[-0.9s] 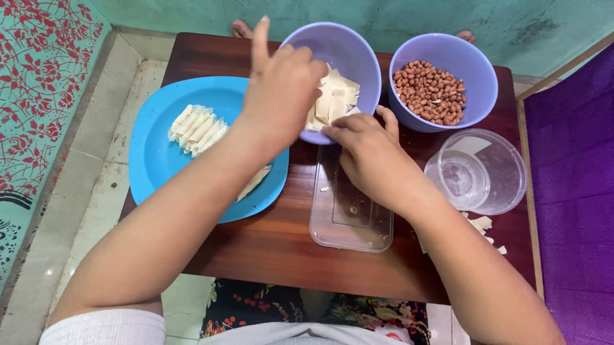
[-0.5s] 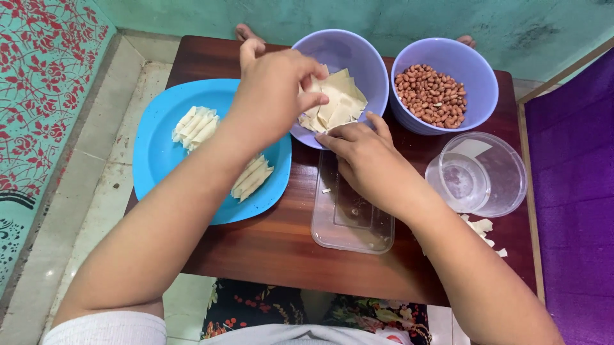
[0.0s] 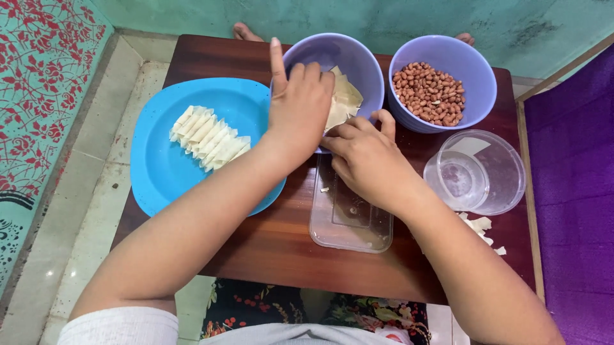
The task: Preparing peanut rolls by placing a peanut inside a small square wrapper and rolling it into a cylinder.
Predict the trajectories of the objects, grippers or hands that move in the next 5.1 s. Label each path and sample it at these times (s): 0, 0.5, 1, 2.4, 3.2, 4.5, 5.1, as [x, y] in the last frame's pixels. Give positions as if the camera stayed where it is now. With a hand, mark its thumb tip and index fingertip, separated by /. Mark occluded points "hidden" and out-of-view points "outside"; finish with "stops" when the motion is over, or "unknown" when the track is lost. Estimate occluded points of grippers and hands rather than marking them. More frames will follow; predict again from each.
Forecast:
purple bowl of square wrappers: [329, 92] [326, 93] [324, 94] [325, 93] [325, 94] [328, 77] [328, 77]
small square pastry wrapper: hidden hidden hidden hidden [312, 82] [340, 104] [357, 165]
left hand: [316, 85]/[318, 75] [331, 87]/[325, 89] [320, 81]/[324, 85] [318, 111]/[313, 113] [307, 79]/[305, 79] [328, 104]/[336, 99] [339, 173]/[346, 166]
right hand: [339, 158]/[322, 143] [336, 159]/[321, 142] [334, 159]/[322, 145] [329, 159]/[330, 145] [333, 159]/[326, 147] [351, 118]/[361, 73] [379, 166]/[370, 157]

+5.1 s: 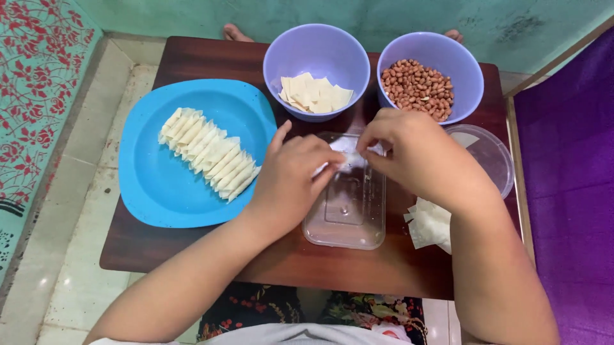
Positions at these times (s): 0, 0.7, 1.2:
small square pastry wrapper: [351, 160] [347, 194] [349, 194]
left hand: [334, 169]/[341, 161] [340, 188]/[338, 172] [338, 189]/[337, 185]
right hand: [373, 160]/[364, 152] [363, 189]/[364, 182] [369, 192]/[361, 186]

